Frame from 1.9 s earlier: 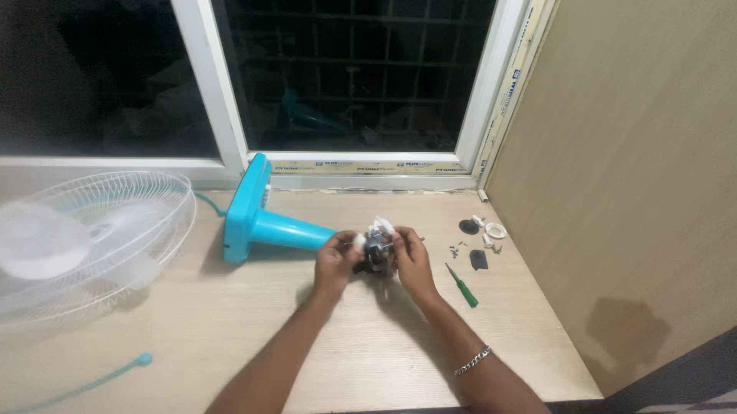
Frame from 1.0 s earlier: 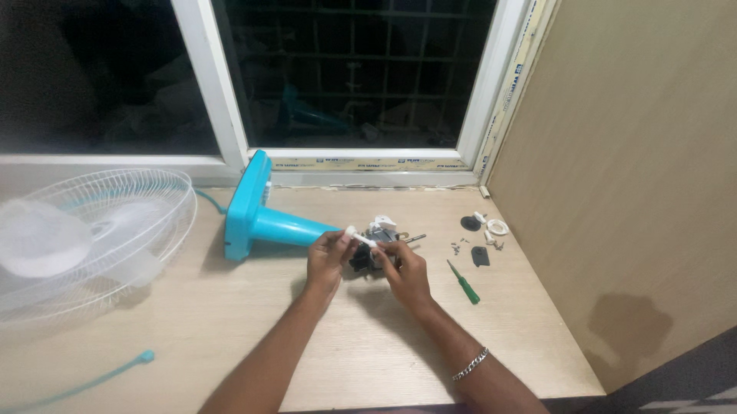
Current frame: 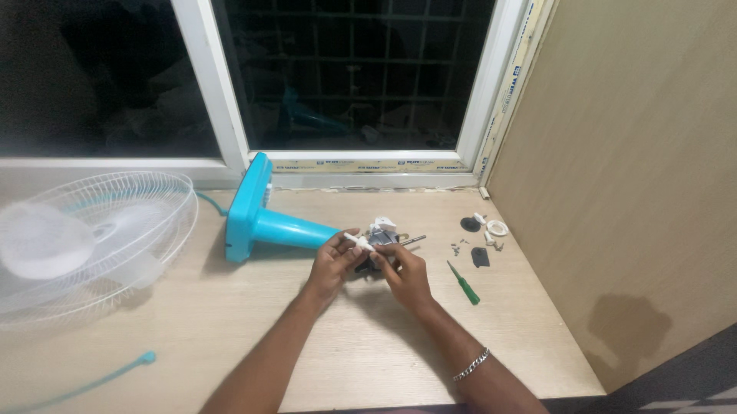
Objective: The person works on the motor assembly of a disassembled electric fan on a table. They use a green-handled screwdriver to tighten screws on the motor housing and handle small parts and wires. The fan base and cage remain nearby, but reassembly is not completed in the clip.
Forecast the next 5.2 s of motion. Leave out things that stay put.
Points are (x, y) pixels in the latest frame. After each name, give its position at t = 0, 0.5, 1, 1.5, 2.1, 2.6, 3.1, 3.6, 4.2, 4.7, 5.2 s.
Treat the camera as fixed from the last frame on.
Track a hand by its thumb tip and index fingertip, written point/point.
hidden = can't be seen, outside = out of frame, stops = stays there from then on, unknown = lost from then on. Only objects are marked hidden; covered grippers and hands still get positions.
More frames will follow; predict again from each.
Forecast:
small white plastic gear: (363, 243) (358, 242) (363, 246) (343, 231) (351, 242) (359, 254) (360, 252) (361, 252) (361, 250) (355, 246) (354, 248)
white plastic shaft pin: (356, 239) (356, 242) (362, 246) (365, 242) (364, 248) (354, 254) (353, 249) (355, 252) (372, 252) (381, 245) (376, 246)
left hand: (358, 247)/(359, 230) (353, 243)/(358, 232) (361, 247)/(363, 242) (344, 239)/(341, 224) (354, 251)/(354, 234) (363, 267)/(358, 246) (358, 262)/(359, 245) (364, 259)/(361, 244) (364, 259)/(364, 242) stops
right hand: (375, 258)/(377, 249) (370, 262)/(376, 246) (369, 263)/(370, 252) (377, 255)/(381, 253) (374, 261)/(378, 256) (375, 260)/(372, 249) (374, 260)/(370, 257) (365, 269)/(364, 247) (380, 261)/(376, 250) (389, 250)/(388, 243) (385, 250)/(385, 244)

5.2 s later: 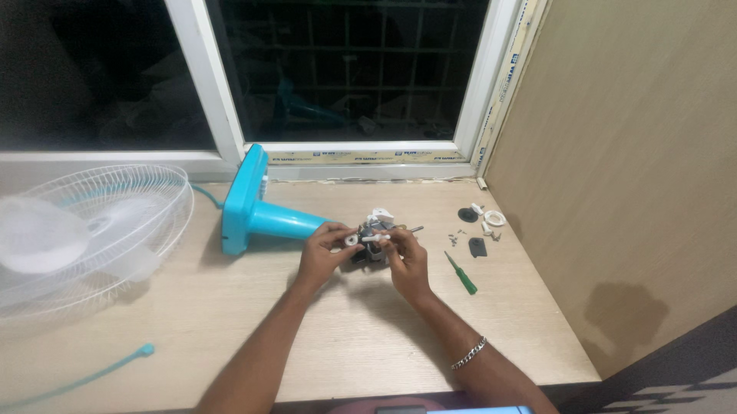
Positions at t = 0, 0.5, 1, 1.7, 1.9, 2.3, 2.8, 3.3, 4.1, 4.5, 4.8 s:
small white plastic gear: (351, 240) (353, 243) (356, 244) (358, 240) (360, 240) (374, 233) (365, 247) (363, 262) (362, 254) (360, 247) (360, 246)
white plastic shaft pin: (373, 238) (370, 240) (367, 244) (357, 241) (361, 246) (377, 234) (367, 253) (366, 265) (364, 258) (360, 249) (360, 247)
left hand: (362, 249)/(359, 229) (362, 252)/(360, 231) (359, 251)/(359, 231) (356, 250)/(356, 230) (358, 250)/(356, 231) (354, 242)/(348, 227) (358, 262)/(357, 234) stops
right hand: (383, 242)/(383, 235) (381, 243)/(379, 237) (374, 252)/(373, 239) (355, 272)/(357, 249) (364, 256)/(359, 238) (376, 241)/(376, 225) (368, 266)/(363, 245) (356, 282)/(358, 259) (358, 267)/(358, 245) (366, 267)/(360, 251) (360, 270)/(368, 257)

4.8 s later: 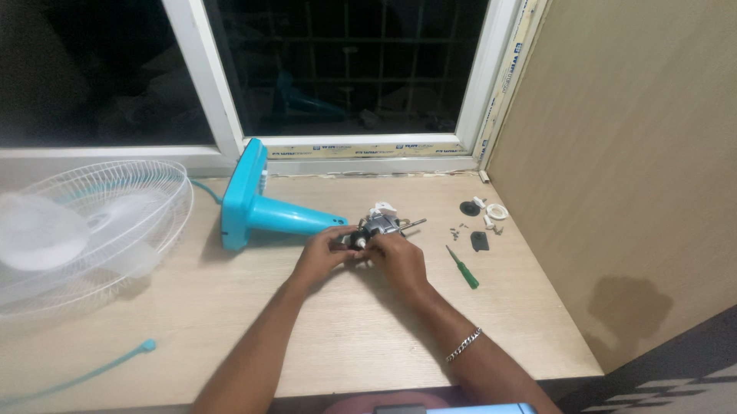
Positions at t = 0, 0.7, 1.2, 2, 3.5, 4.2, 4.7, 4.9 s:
black gearbox cover plate: (479, 240) (479, 240) (481, 242) (466, 212) (362, 240) stops
left hand: (357, 256)/(359, 227) (368, 251)/(367, 242) (365, 249)/(358, 223) (359, 246)/(360, 224) (355, 251)/(356, 242) (356, 247)/(357, 226) stops
right hand: (361, 265)/(368, 252) (400, 234)/(406, 229) (475, 226)/(475, 230) (455, 223)/(460, 215) (362, 264)/(370, 235) (359, 260)/(364, 245) (416, 221)/(419, 217) (457, 211)/(458, 208)

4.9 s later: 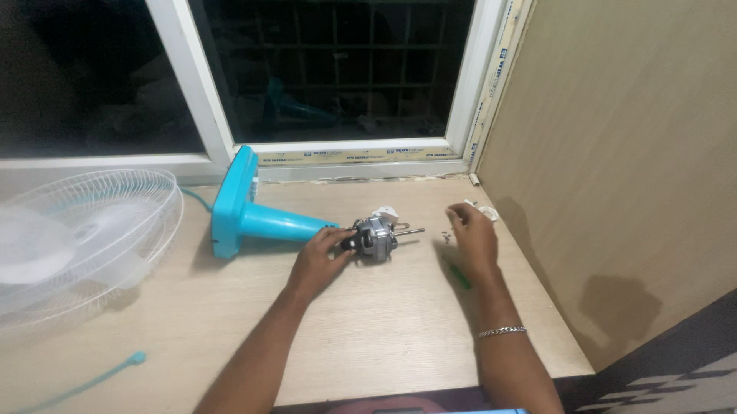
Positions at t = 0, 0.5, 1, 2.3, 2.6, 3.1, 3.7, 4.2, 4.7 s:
right hand: (448, 212)/(449, 210) (449, 232)/(451, 229) (449, 236)/(449, 235) (452, 234)/(454, 234) (456, 225)/(456, 230) (484, 214)/(481, 212) (473, 239)/(474, 230) (465, 230)/(463, 222) (467, 225)/(469, 220)

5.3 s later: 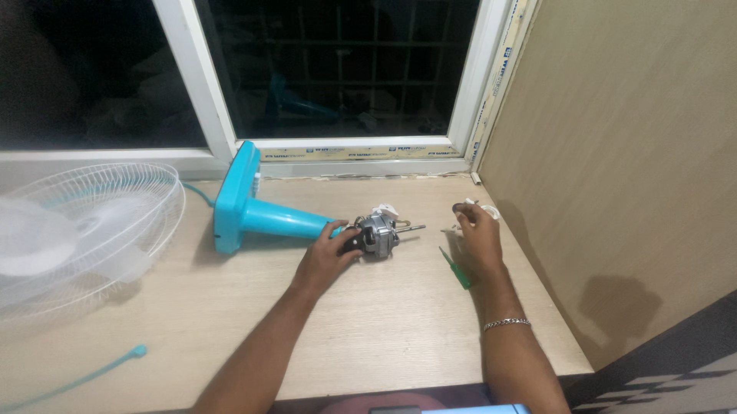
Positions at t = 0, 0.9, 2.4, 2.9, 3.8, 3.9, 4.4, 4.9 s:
left hand: (363, 255)/(358, 229) (354, 258)/(357, 232) (354, 243)/(356, 221) (356, 244)/(359, 226) (362, 259)/(363, 226) (359, 256)/(361, 226) (360, 255)/(362, 224) (357, 247)/(362, 226)
right hand: (458, 214)/(455, 208) (359, 263)/(363, 246) (366, 264)/(369, 251) (363, 259)/(366, 252) (375, 249)/(370, 242) (374, 250)/(369, 243) (371, 245)/(368, 236) (367, 241)/(366, 238)

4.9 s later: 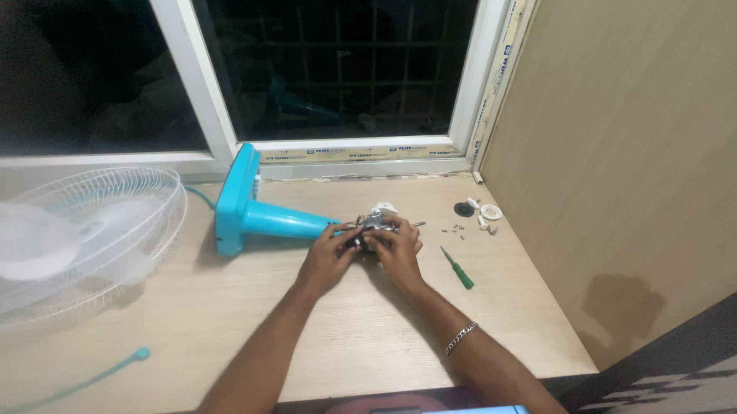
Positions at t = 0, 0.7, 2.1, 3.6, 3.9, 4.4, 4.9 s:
green-handled screwdriver: (459, 270) (459, 270) (458, 272) (385, 252) stops
right hand: (366, 244)/(365, 242) (368, 244)/(367, 239) (436, 261)/(453, 257) (373, 256)/(379, 249) (371, 261)/(375, 250) (372, 261)/(374, 248) (376, 252)/(379, 245)

